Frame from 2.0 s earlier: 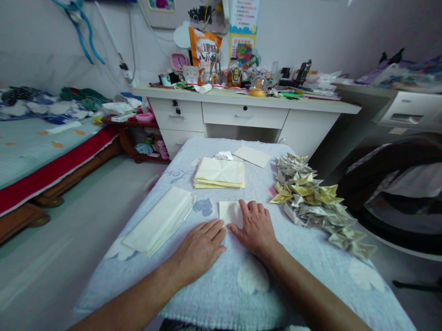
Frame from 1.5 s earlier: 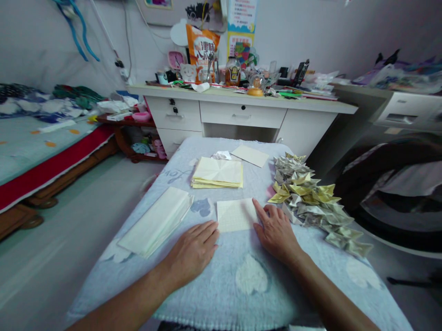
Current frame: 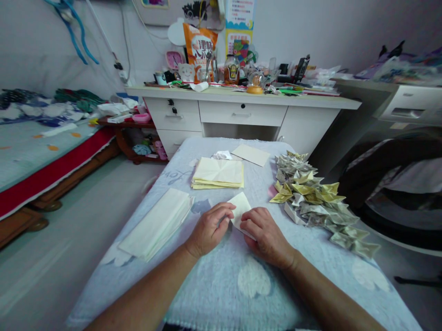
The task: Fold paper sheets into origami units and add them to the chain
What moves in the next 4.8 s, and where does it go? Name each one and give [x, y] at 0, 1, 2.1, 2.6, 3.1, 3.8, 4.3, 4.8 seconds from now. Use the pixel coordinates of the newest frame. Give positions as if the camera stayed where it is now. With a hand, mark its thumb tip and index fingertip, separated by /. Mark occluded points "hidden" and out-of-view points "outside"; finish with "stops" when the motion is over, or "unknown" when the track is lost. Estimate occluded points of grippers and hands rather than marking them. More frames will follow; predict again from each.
left hand: [227, 219]/[234, 220] [234, 231]/[234, 228] [230, 223]/[231, 225] [231, 224]/[236, 219] [231, 223]/[244, 220] [234, 224]/[243, 219] [232, 224]/[243, 221] [231, 224]/[233, 196]
right hand: [248, 235]/[239, 231] [247, 228]/[249, 231] [248, 223]/[252, 228] [248, 222]/[252, 228] [249, 221]/[252, 227] [239, 221]/[248, 214] [261, 227]/[258, 210] [245, 221]/[254, 210]

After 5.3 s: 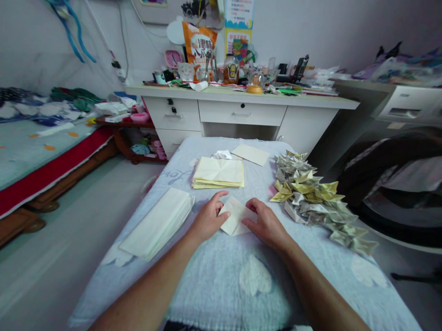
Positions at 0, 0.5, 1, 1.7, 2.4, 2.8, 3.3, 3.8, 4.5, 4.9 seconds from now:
left hand: [231, 213]/[228, 193] [230, 216]/[231, 195] [230, 228]/[237, 228] [240, 238]/[238, 240] [236, 218]/[233, 222] [236, 217]/[231, 220] [236, 216]/[231, 220] [235, 216]/[230, 217] [231, 222]/[228, 216] [227, 223]/[224, 213]
right hand: [245, 219]/[246, 210] [249, 208]/[256, 196] [249, 212]/[251, 199] [252, 222]/[245, 223] [246, 226]/[247, 227] [246, 225]/[246, 224] [244, 224]/[244, 223] [239, 221]/[243, 220] [237, 222]/[243, 218] [238, 224]/[241, 214]

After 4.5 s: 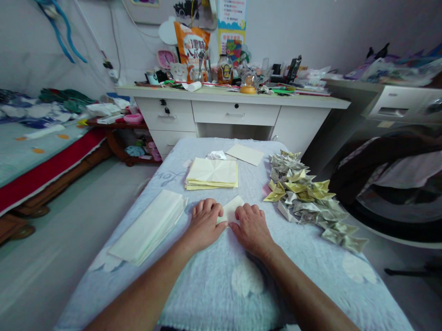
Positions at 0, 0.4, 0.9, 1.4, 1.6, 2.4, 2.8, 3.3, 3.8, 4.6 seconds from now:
cream folded paper sheet: [231, 211] [229, 212] [228, 214] [231, 211] [231, 211] [223, 221] [223, 220] [229, 223] [236, 227] [233, 227]
left hand: [225, 223]/[222, 217] [221, 224]/[218, 214] [215, 222]/[216, 211] [227, 223]/[221, 210] [226, 220]/[224, 203] [232, 216]/[232, 214] [230, 214]/[231, 210] [223, 206]/[220, 197] [223, 219]/[229, 220] [226, 241]/[235, 228]
right hand: [231, 223]/[237, 218] [232, 224]/[235, 214] [241, 227]/[234, 216] [237, 226]/[239, 214] [236, 225]/[242, 202] [235, 215]/[242, 227] [243, 205]/[242, 222] [237, 217]/[243, 218] [245, 217]/[243, 217] [241, 241]/[239, 226]

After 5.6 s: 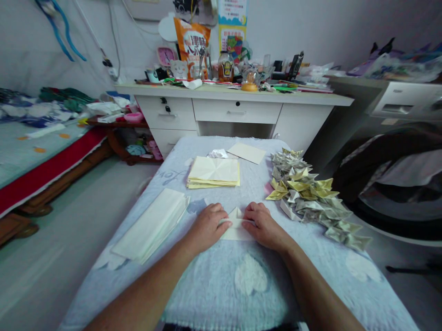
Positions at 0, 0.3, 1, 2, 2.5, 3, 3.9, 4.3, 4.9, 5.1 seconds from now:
cream folded paper sheet: [236, 226] [236, 226] [232, 228] [238, 226] [236, 226] [234, 205] [245, 206] [236, 212] stops
left hand: [231, 223]/[228, 226] [230, 222]/[224, 222] [225, 222]/[228, 220] [217, 225]/[224, 214] [229, 227]/[229, 216] [228, 209]/[225, 206] [230, 216]/[228, 193] [221, 221]/[228, 220] [226, 223]/[226, 223] [225, 221]/[224, 221]
right hand: [244, 223]/[245, 227] [245, 221]/[247, 222] [240, 223]/[239, 225] [257, 224]/[247, 204] [245, 225]/[247, 217] unknown

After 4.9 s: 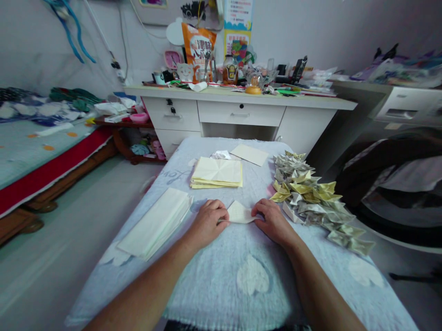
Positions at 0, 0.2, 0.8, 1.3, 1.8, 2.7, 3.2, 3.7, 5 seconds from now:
left hand: [228, 224]/[228, 223] [227, 222]/[226, 222] [224, 212]/[222, 216] [224, 214]/[220, 216] [221, 215]/[227, 217] [218, 217]/[222, 214] [221, 220]/[232, 217] [230, 221]/[233, 211] [228, 222]/[245, 218]
right hand: [258, 219]/[253, 218] [256, 217]/[255, 218] [254, 210]/[256, 216] [254, 212]/[256, 216] [251, 214]/[247, 217] [256, 214]/[259, 204] [262, 213]/[258, 207] [241, 218]/[238, 211] [254, 210]/[253, 212]

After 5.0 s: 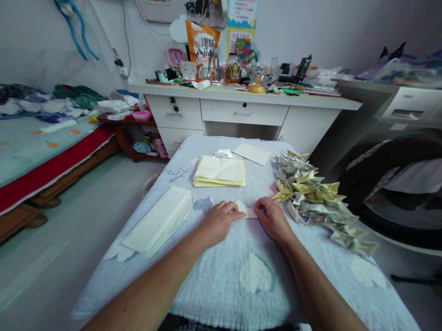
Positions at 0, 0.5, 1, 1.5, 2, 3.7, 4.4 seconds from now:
left hand: [231, 221]/[247, 216] [232, 221]/[246, 217] [233, 220]/[246, 216] [235, 221]/[243, 213] [236, 215]/[241, 208] [244, 222]/[241, 212] [243, 221]/[237, 211]
right hand: [257, 209]/[255, 211] [256, 210]/[254, 210] [248, 213]/[252, 208] [261, 209]/[260, 205] [251, 215]/[249, 206] [242, 213]/[244, 213] [242, 213]/[244, 213]

